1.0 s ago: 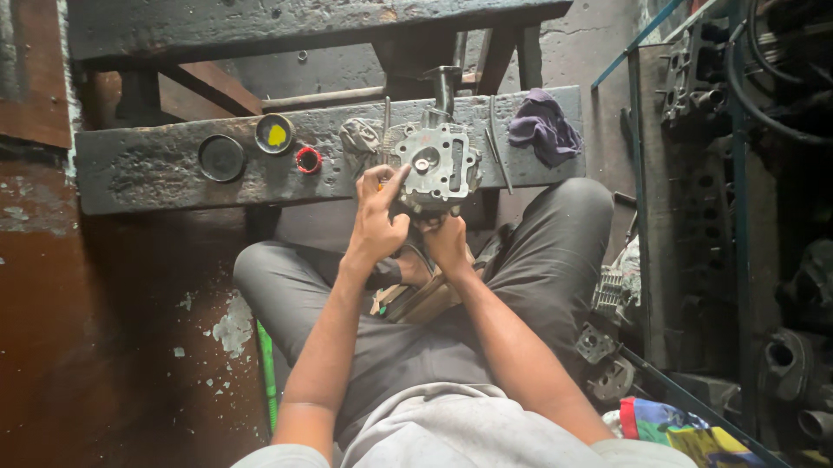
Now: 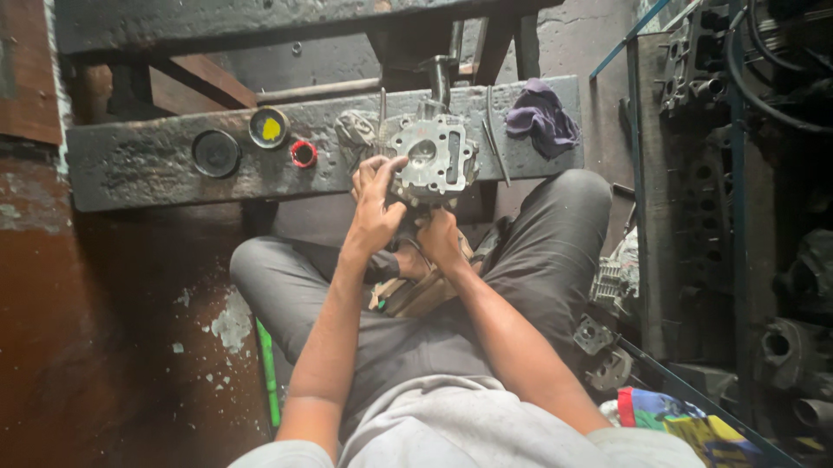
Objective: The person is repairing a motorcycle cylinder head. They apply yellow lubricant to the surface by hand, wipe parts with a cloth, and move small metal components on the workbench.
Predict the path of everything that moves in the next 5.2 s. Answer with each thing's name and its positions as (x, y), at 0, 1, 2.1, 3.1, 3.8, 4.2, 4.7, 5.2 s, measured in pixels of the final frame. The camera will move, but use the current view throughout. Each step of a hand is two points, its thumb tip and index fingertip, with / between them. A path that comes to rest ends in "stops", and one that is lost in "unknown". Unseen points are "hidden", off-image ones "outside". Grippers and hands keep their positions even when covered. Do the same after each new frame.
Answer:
small metal engine valve: (419, 161) (417, 163) (437, 170) (430, 170) (434, 161) (427, 160) (428, 169) (434, 167)
left hand: (400, 210)/(403, 163) (363, 176)/(353, 166) (426, 225)/(441, 225) (425, 203)/(435, 197) (421, 228)/(434, 224) (417, 223)/(431, 221) (415, 233)/(429, 230) (423, 227)/(436, 231)
right hand: (425, 221)/(424, 216) (426, 223)/(427, 219) (429, 210)/(435, 210) (414, 227)/(418, 223) (430, 200)/(433, 199) stops

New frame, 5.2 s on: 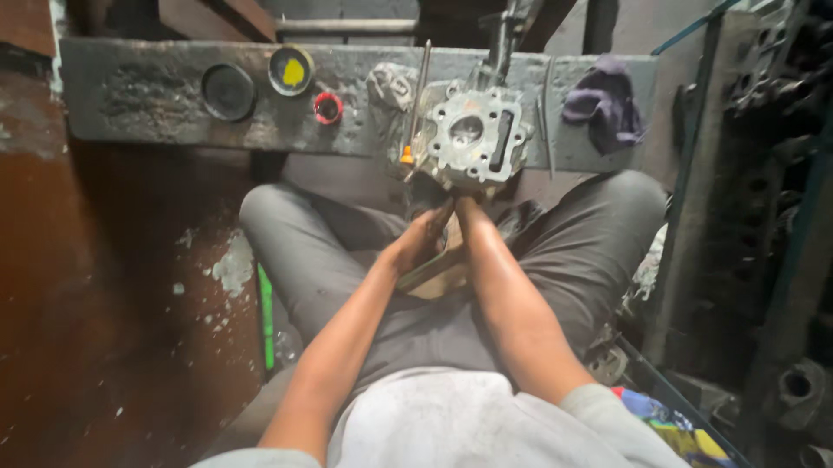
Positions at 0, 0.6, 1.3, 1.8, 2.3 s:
left hand: (438, 206)/(451, 211) (440, 193)/(452, 200) (437, 193)/(450, 201) (432, 187)/(445, 189) (399, 202)/(403, 203)

